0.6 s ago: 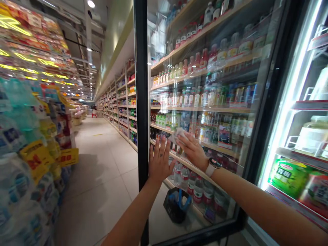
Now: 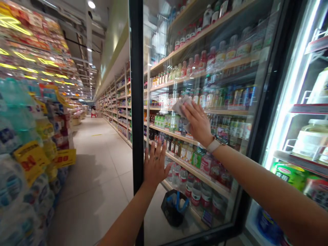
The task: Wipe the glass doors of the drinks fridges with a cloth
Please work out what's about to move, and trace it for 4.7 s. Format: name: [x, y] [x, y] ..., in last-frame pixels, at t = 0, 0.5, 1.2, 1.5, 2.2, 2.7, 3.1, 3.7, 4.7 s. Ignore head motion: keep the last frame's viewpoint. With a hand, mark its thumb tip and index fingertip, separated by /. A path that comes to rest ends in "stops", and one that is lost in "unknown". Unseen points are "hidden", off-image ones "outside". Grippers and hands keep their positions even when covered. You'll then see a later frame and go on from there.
white cleaning cloth: [182, 107] [176, 170] [195, 165] [207, 144] [203, 152] [203, 158] [207, 126] [203, 144] [206, 136]
framed glass fridge door: [199, 113] [202, 111] [201, 110] [195, 111] [193, 112] [192, 110] [191, 111] [189, 108] [189, 101]
left hand: [169, 160]/[165, 144] [171, 161]/[164, 144] [201, 155]/[198, 136] [199, 151]/[198, 135] [201, 152]/[198, 135] [200, 152]/[197, 135] [200, 152]/[198, 135] [200, 151]/[199, 135] [201, 151]/[201, 135]
right hand: [192, 120]/[182, 107] [183, 178]/[173, 177] [203, 175]/[192, 173] [217, 153]/[206, 150] [208, 163]/[198, 157] [205, 172]/[201, 162] [208, 139]/[206, 126] [206, 157]/[200, 146] [207, 149]/[203, 138]

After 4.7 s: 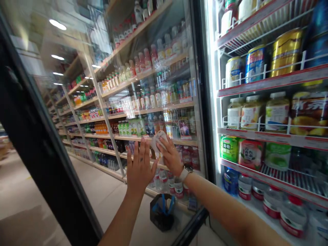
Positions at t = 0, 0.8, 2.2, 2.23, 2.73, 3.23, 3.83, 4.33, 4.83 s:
white cleaning cloth: [159, 141] [156, 145] [145, 126] [141, 132] [139, 185] [123, 180] [157, 203] hidden hidden
framed glass fridge door: [126, 109] [133, 110] [126, 112] [128, 113] [133, 117] [121, 119] [99, 151] hidden hidden
left hand: [156, 159]/[149, 143] [158, 158]/[150, 143] [133, 166]/[118, 149] [133, 168]/[118, 151] [135, 177]/[117, 160] [116, 208]/[89, 186] unknown
right hand: [164, 152]/[155, 144] [159, 158]/[151, 148] [153, 141]/[141, 130] [150, 145]/[138, 135] [146, 195]/[136, 199] [126, 196]/[111, 200] outside/[143, 238] unknown

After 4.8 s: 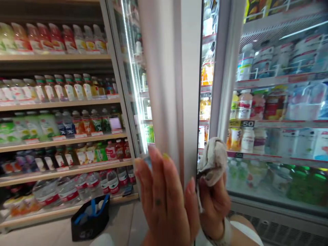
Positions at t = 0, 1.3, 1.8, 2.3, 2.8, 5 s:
white cleaning cloth: hidden [188, 121] [166, 110] [166, 125] [164, 118] [161, 125]

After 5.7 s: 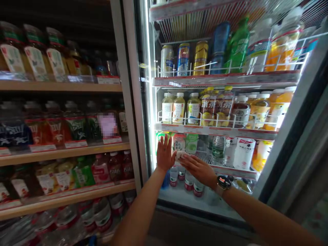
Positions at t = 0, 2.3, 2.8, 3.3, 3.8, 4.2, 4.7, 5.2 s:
white cleaning cloth: [180, 156] hidden hidden hidden [169, 114] [168, 154] [187, 119] [184, 158]

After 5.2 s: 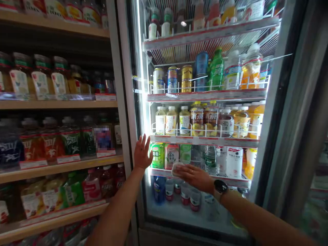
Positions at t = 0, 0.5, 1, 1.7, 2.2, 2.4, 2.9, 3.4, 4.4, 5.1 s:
white cleaning cloth: [177, 169] [182, 174] [198, 149] [209, 163] [232, 165] [201, 175] [221, 164] [227, 169] [241, 167] [237, 165]
left hand: [151, 150]/[149, 138] [151, 150]/[149, 138] [184, 167]/[182, 155] [184, 168]/[182, 156] [185, 181]/[181, 170] stops
right hand: [185, 176]/[174, 173] [188, 181]/[178, 177] [202, 163]/[194, 154] [207, 177]/[203, 168] [226, 177]/[223, 166] [203, 186]/[198, 178] [219, 177]/[216, 166] [226, 182]/[222, 172] [236, 179]/[235, 168] [229, 179]/[228, 168]

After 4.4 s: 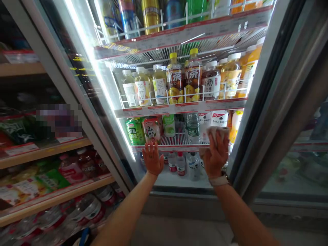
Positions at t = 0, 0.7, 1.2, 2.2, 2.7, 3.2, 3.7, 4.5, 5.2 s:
white cleaning cloth: [217, 134] [214, 132] [187, 145] [242, 137] [211, 140] [166, 148] [139, 151] [114, 146] [118, 150]
left hand: [161, 155]/[155, 146] [161, 155]/[155, 146] [161, 155]/[155, 146] [161, 155]/[154, 145] [162, 156]/[156, 145] [132, 153]/[120, 143] [137, 160]/[121, 149] [139, 169]/[118, 155] [138, 168]/[118, 155]
right hand: [212, 147]/[210, 136] [205, 148]/[203, 137] [189, 158]/[182, 152] [235, 149]/[234, 136] [207, 153]/[203, 143] [170, 160]/[161, 153] [146, 160]/[132, 157] [123, 153]/[112, 155] [128, 155]/[116, 156]

